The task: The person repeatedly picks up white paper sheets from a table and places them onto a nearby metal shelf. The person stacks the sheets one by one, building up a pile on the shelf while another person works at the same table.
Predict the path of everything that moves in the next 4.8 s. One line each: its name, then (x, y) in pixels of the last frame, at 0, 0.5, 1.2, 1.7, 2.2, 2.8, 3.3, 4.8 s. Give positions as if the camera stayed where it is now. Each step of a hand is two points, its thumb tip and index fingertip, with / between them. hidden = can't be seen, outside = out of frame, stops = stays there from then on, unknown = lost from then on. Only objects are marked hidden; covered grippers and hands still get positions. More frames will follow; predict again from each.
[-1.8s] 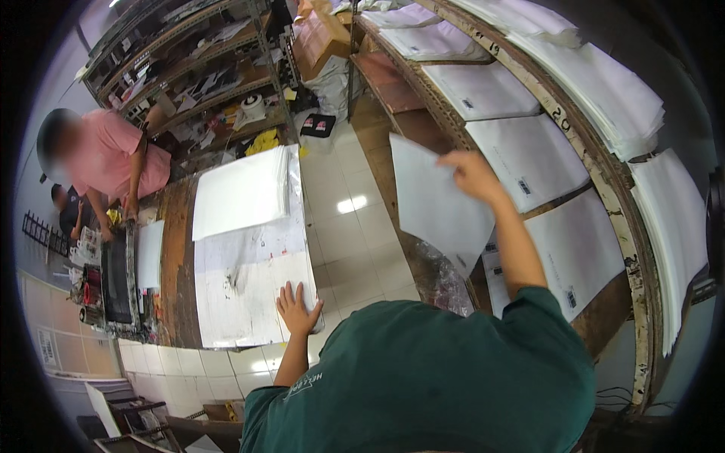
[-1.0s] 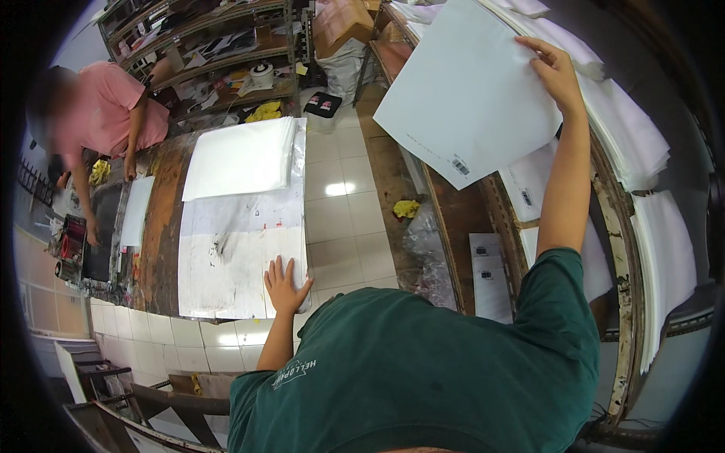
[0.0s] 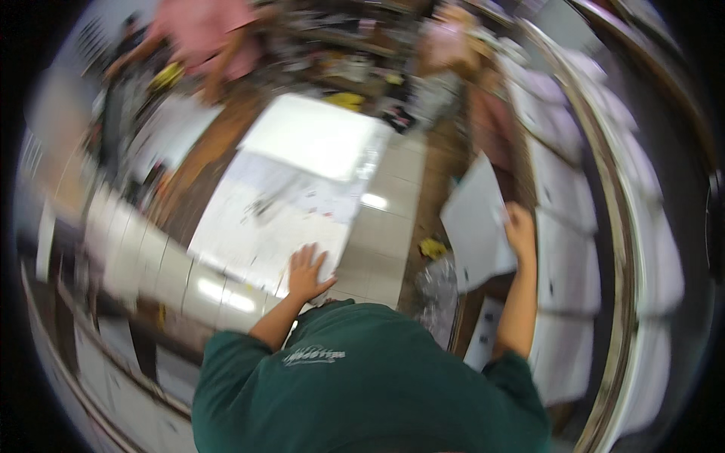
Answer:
white sheet with barcode: (478, 224) (433, 271) (430, 274) (536, 273) (635, 336) (644, 373) (659, 368) (659, 368)
white sheet with barcode: (176, 130) (176, 130) (206, 155) (202, 168) (239, 187) (289, 194) (310, 193) (413, 250)
left hand: (334, 280)/(324, 253) (333, 268)/(323, 254) (219, 209)/(197, 196) (211, 198)/(208, 201) (265, 184)/(262, 187) (331, 189)/(325, 192) (359, 186)/(354, 189) (441, 281)/(450, 274)
right hand: (506, 218)/(503, 212) (478, 262)/(475, 250) (490, 285)/(488, 278) (544, 301)/(540, 279) unknown

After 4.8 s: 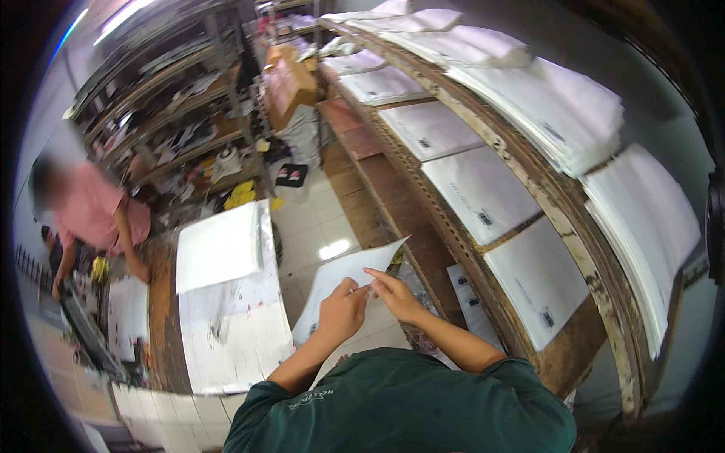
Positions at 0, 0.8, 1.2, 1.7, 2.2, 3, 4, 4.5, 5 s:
white sheet with barcode: (340, 285) (373, 265) (351, 255) (321, 252) (300, 175) (555, 103) (550, 108) stops
white sheet with barcode: (128, 317) (128, 317) (128, 317) (128, 317) (179, 292) (231, 263) (285, 203) (290, 192) (332, 201)
left hand: (363, 300)/(368, 290) (249, 323)/(235, 322) (238, 327)/(220, 327) (184, 338)/(161, 343) (207, 316)/(204, 318) (252, 284)/(249, 286) (304, 252)/(304, 247) (314, 250)/(317, 241) (312, 215)/(314, 209)
right hand: (374, 284)/(367, 274) (409, 253)/(397, 244) (405, 236)/(390, 225) (387, 230)/(369, 220) (398, 162)/(364, 145) (621, 90)/(609, 79) (570, 124)/(570, 109) (562, 118)/(575, 112) (447, 54)/(443, 26)

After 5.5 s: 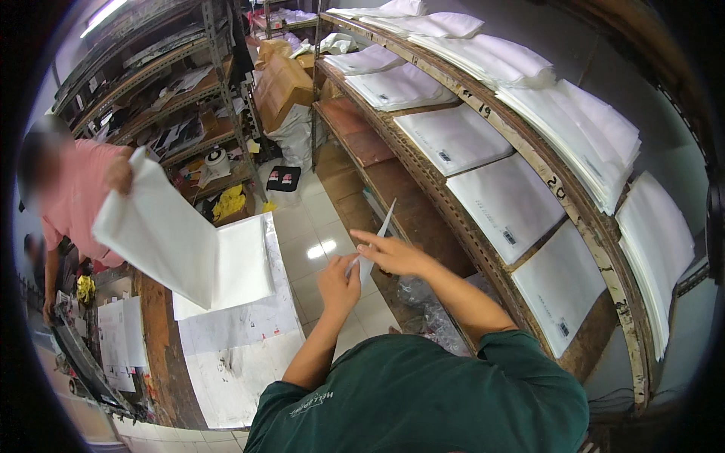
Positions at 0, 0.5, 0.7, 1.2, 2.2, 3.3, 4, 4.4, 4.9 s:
white sheet with barcode: (369, 251) (362, 263) (363, 255) (356, 245) (360, 243) (364, 245) (365, 241) (369, 235) (374, 255)
left hand: (356, 266)/(356, 258) (333, 311)/(315, 299) (283, 343)/(257, 347) (283, 360)/(247, 374) unknown
right hand: (361, 256)/(356, 239) (378, 248)/(369, 241) (381, 238)/(373, 233) (363, 235)/(356, 231) (370, 230)/(363, 227) (375, 234)/(368, 231) (373, 245)/(367, 239) (371, 250)/(366, 243) (368, 244)/(360, 238)

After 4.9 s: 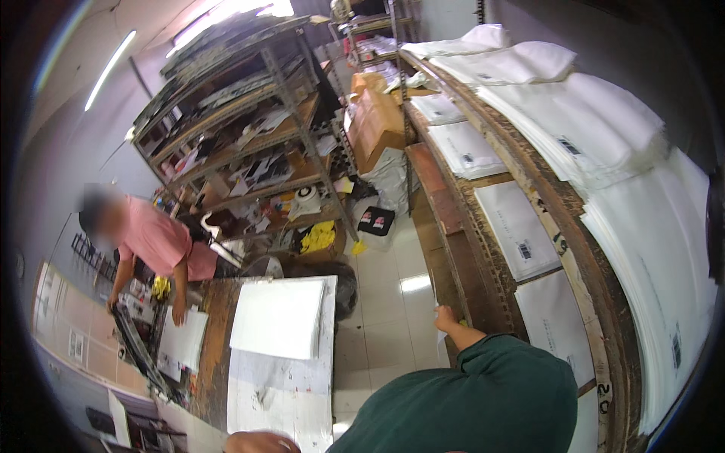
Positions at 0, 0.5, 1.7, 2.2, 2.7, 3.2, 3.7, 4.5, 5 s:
white sheet with barcode: (441, 334) (430, 302) (443, 263) (426, 262) (434, 268) (413, 266) (410, 280) (394, 270) (392, 264)
left hand: outside outside (287, 407)/(281, 409) (288, 406)/(282, 409) (291, 407)/(284, 410) (287, 407)/(280, 410) (293, 411)/(284, 414) (290, 405)/(282, 407) (248, 388)/(226, 394)
right hand: (439, 319)/(434, 311) (441, 296)/(436, 288) (439, 273)/(433, 265) (437, 265)/(431, 256) (439, 272)/(433, 263) (411, 267)/(406, 256) (404, 265)/(398, 256) (385, 249)/(381, 245) (385, 242)/(376, 235)

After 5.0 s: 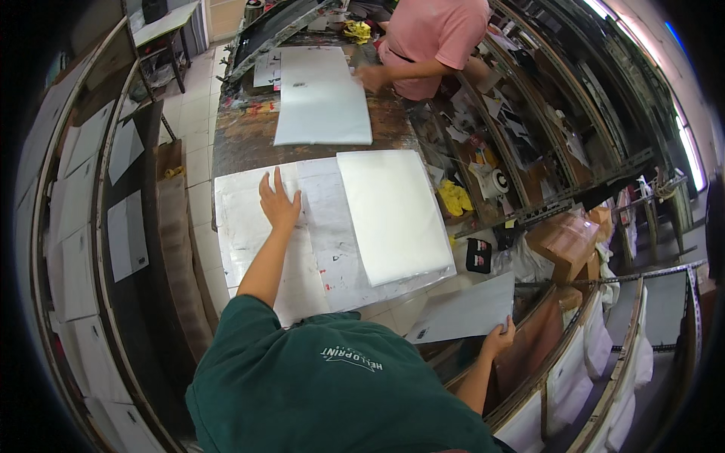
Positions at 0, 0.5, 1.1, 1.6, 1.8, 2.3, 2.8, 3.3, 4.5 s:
white sheet with barcode: (464, 311) (503, 306) (616, 399) outside outside outside stops
white sheet with barcode: (323, 108) (308, 128) (307, 126) (380, 156) (401, 169) (472, 206) (529, 289) (492, 303) (493, 300)
left hand: (298, 193)/(279, 169) (279, 164)/(275, 161) (286, 156)/(283, 150) (395, 156)/(384, 147) (423, 163)/(425, 150) (494, 211)/(513, 185) (560, 287)/(562, 279) (469, 302)/(469, 284) (360, 166)/(355, 172)
right hand: (504, 327)/(509, 317) (549, 312)/(562, 293) unknown

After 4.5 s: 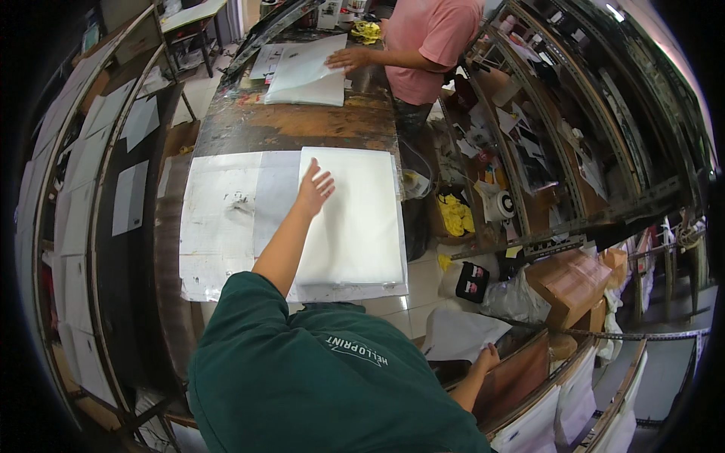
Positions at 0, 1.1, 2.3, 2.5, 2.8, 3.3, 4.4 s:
white sheet with barcode: (462, 335) (625, 335) (631, 412) (630, 415) (630, 415) (630, 415) hidden
white sheet with barcode: (308, 66) (372, 134) (478, 205) (490, 208) (515, 232) (543, 259) (486, 307)
left hand: (315, 161)/(320, 169) (364, 124)/(339, 113) (481, 179)/(468, 159) (497, 189)/(485, 167) (525, 215)/(523, 194) (548, 243)/(553, 228) (299, 176)/(310, 159)
right hand: (486, 350)/(490, 343) (658, 378)/(663, 364) unknown

